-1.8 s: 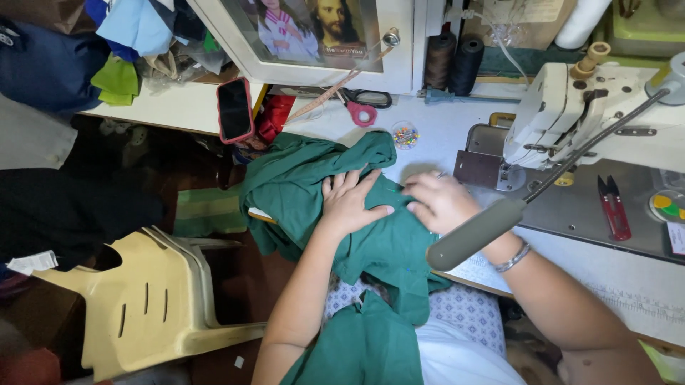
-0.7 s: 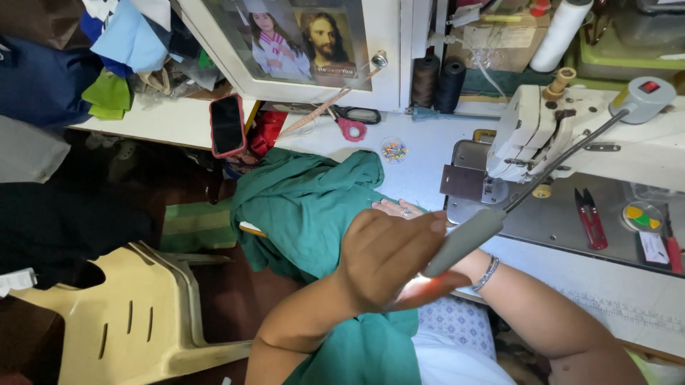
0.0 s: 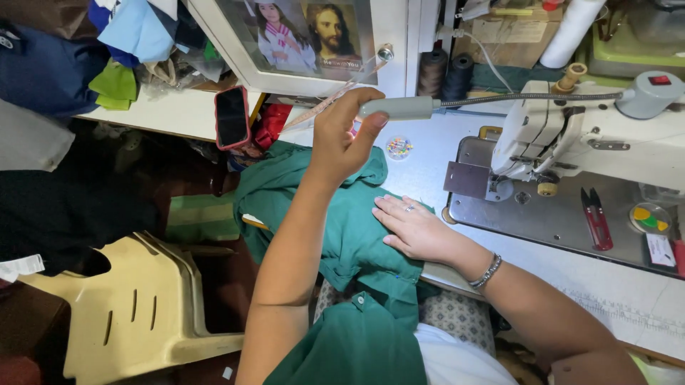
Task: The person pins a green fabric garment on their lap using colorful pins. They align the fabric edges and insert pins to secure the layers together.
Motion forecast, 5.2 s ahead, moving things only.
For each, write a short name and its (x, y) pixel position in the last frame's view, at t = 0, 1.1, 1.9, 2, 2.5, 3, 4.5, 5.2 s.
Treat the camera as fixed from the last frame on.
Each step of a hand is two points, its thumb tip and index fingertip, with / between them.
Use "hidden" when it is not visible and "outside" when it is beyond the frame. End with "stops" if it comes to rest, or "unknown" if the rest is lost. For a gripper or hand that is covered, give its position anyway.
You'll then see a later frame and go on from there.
gray gooseneck lamp: (396, 108) (403, 133) stops
left hand: (384, 115)/(382, 99) (342, 167)/(354, 154) (355, 180)/(370, 177) (357, 181)/(368, 175) (363, 175)/(369, 177) (361, 175)/(366, 174) (361, 175)/(364, 169) (372, 187)/(365, 167)
right hand: (383, 241)/(374, 212) (383, 239)/(374, 210) (383, 238)/(377, 206) (383, 238)/(377, 206) (383, 237)/(377, 206) (388, 234)/(385, 201) stops

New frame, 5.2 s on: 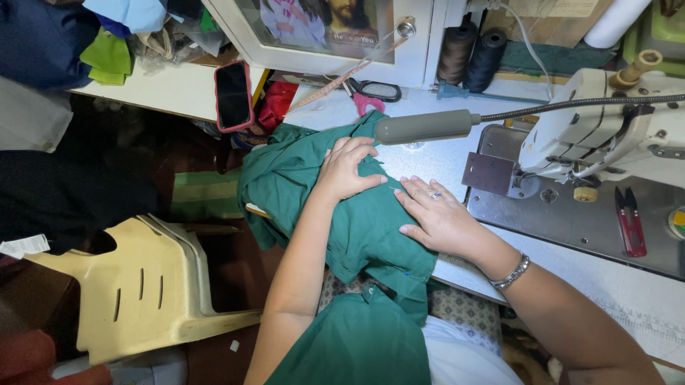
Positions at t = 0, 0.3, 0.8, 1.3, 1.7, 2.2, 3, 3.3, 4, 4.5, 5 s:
right hand: (399, 231)/(396, 195) (399, 230)/(396, 195) (407, 215)/(406, 179) (410, 207)/(412, 169) (409, 211)/(411, 180) stops

